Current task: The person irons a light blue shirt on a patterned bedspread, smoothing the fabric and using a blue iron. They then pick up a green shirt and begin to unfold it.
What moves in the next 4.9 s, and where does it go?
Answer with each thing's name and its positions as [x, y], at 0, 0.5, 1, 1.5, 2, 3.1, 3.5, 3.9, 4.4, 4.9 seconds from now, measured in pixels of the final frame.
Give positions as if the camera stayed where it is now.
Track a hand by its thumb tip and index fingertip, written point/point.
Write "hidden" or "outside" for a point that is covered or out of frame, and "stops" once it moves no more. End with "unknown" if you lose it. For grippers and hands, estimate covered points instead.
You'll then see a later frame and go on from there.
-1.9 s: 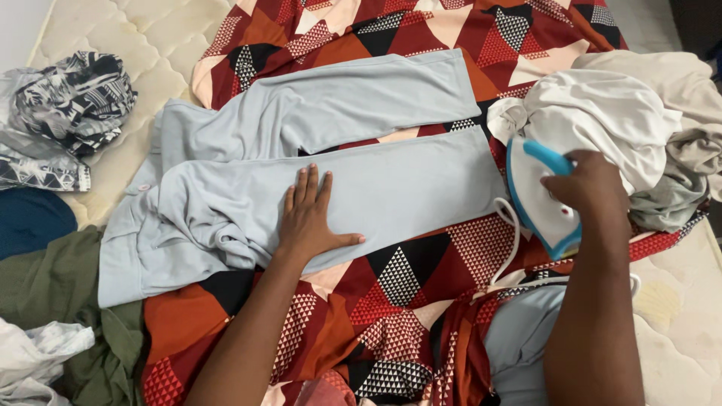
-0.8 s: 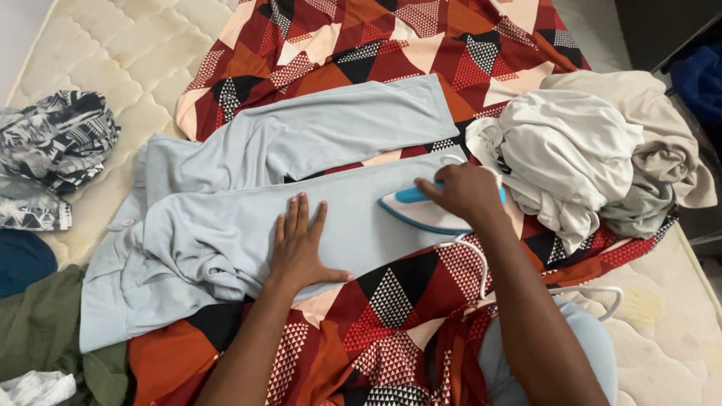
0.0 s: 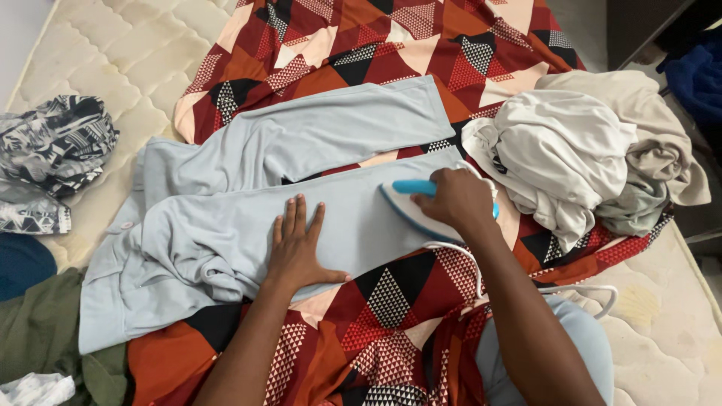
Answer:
blue and white iron: [431, 206] [404, 216] [399, 219] [417, 210] [394, 215] [377, 223] [374, 224] [371, 227] [370, 227] [381, 215]
right hand: [416, 202]/[434, 188] [390, 224]/[403, 210] [385, 231]/[398, 213] [396, 214]/[416, 205] [370, 223]/[391, 210] [348, 234]/[370, 215] [345, 236]/[367, 216] [343, 237]/[365, 219] [344, 237]/[364, 217] [355, 217]/[374, 203]

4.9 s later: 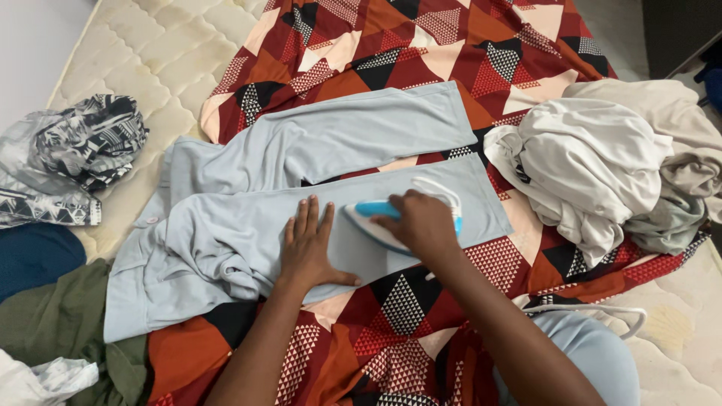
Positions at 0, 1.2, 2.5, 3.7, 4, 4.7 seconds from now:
blue and white iron: [400, 221] [432, 221] [469, 212] [470, 208] [456, 223] [437, 217]
right hand: [374, 221]/[394, 208] [431, 207]/[430, 175] [467, 199]/[472, 171] [472, 191]/[475, 164] [454, 209]/[458, 182] [433, 201]/[435, 171]

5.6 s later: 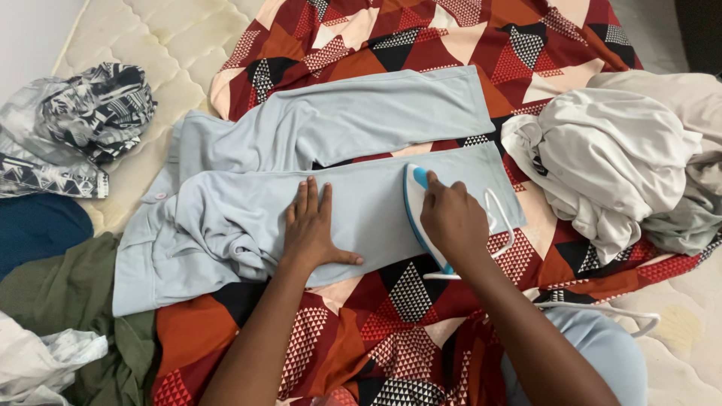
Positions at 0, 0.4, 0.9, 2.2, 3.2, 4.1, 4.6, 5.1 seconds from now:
blue and white iron: [432, 217] [431, 227] [420, 219] [412, 219] [391, 209] [370, 228] [360, 243] [348, 252]
left hand: [360, 267]/[324, 184] [359, 269]/[324, 185] [359, 268]/[324, 183] [354, 275]/[328, 185] [357, 277]/[331, 186] [335, 284]/[328, 187] [331, 267]/[311, 180] [318, 253]/[315, 185]
right hand: [430, 193]/[430, 172] [425, 204]/[427, 184] [413, 197]/[417, 173] [407, 216]/[416, 181] [388, 213]/[402, 174] [369, 233]/[377, 191] [358, 251]/[362, 208] [345, 274]/[349, 226]

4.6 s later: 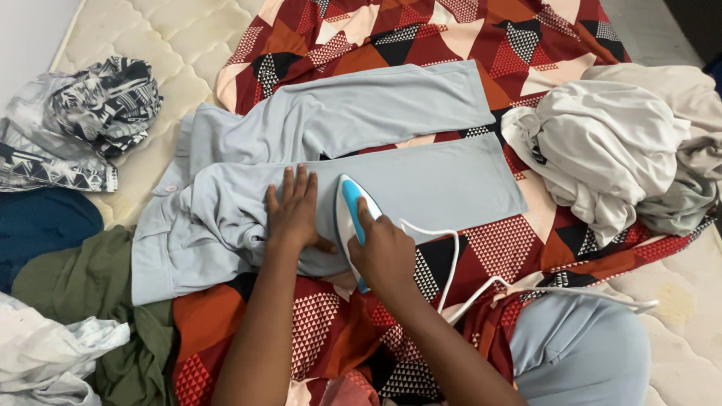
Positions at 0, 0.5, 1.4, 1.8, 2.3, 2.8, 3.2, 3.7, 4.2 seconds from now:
blue and white iron: [360, 230] [348, 240] [333, 216] [333, 218] [344, 235] [358, 238] [365, 206] [377, 207] [400, 220]
left hand: [332, 256]/[311, 171] [318, 243]/[314, 177] [299, 208]/[299, 171] [302, 223]/[298, 171] [310, 253]/[294, 169] [311, 259]/[294, 173] [340, 266]/[332, 178] stops
right hand: [358, 239]/[362, 196] [346, 261]/[349, 214] [327, 225]/[330, 185] [325, 229]/[329, 188] [344, 251]/[344, 208] [361, 253]/[362, 211] [365, 209]/[371, 168] [376, 210]/[385, 169] [401, 226]/[408, 186]

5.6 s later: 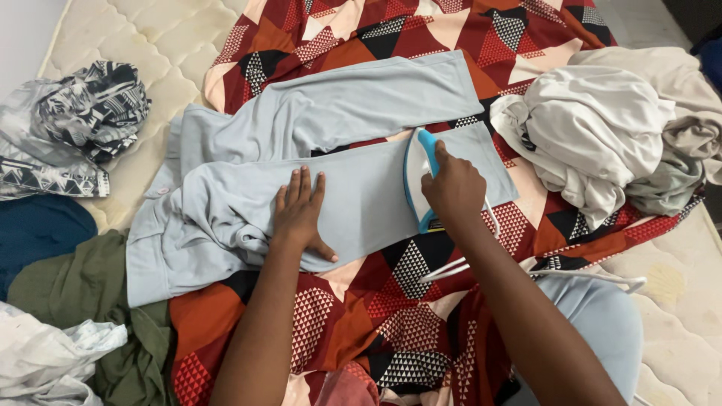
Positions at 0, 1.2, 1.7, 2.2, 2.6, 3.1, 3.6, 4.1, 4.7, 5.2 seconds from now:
blue and white iron: [429, 180] [479, 167] [490, 169] [497, 189] [480, 188] [448, 172] [412, 189] [401, 212] [374, 227] [347, 225]
left hand: [331, 265]/[319, 173] [331, 264]/[318, 173] [331, 264]/[318, 172] [331, 264]/[318, 173] [344, 254]/[320, 172] [343, 259]/[321, 171] [333, 268]/[324, 173] [331, 267]/[325, 173] [326, 264]/[314, 174] [306, 258]/[290, 175]
right hand: [431, 179]/[440, 139] [486, 167]/[495, 130] [497, 168]/[507, 133] [499, 190]/[512, 152] [484, 188]/[497, 148] [456, 171]/[463, 132] [416, 188]/[424, 146] [405, 221]/[410, 178] [376, 239]/[380, 196] [350, 236]/[353, 194]

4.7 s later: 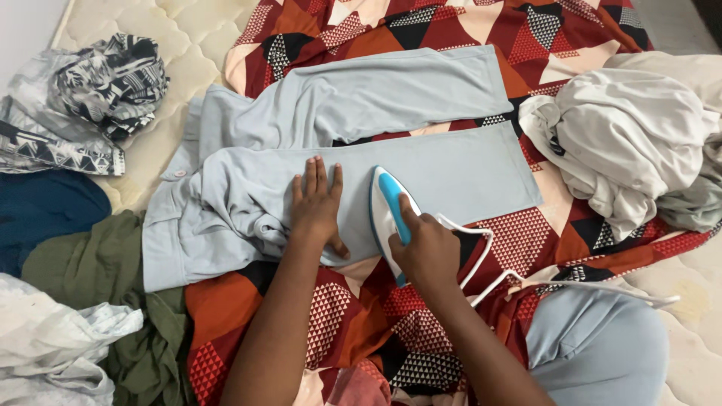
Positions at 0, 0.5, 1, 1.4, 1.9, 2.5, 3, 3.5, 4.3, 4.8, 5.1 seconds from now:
blue and white iron: [396, 223] [368, 220] [345, 201] [339, 217] [358, 231] [378, 228] [387, 231] [386, 207] [420, 226] [426, 194] [445, 215]
left hand: [341, 258]/[335, 165] [322, 250]/[311, 164] [306, 203]/[299, 154] [308, 202]/[308, 162] [319, 233]/[323, 173] [335, 254]/[331, 171] [336, 254]/[334, 170] [354, 250]/[355, 170] [357, 262]/[354, 174] stops
right hand: [398, 236]/[405, 193] [371, 232]/[377, 188] [342, 210]/[348, 166] [334, 228]/[338, 185] [355, 244]/[361, 199] [377, 238]/[385, 196] [388, 241]/[394, 199] [386, 210]/[394, 169] [421, 234]/[432, 193] [429, 196]/[439, 155] [450, 223]/[462, 182]

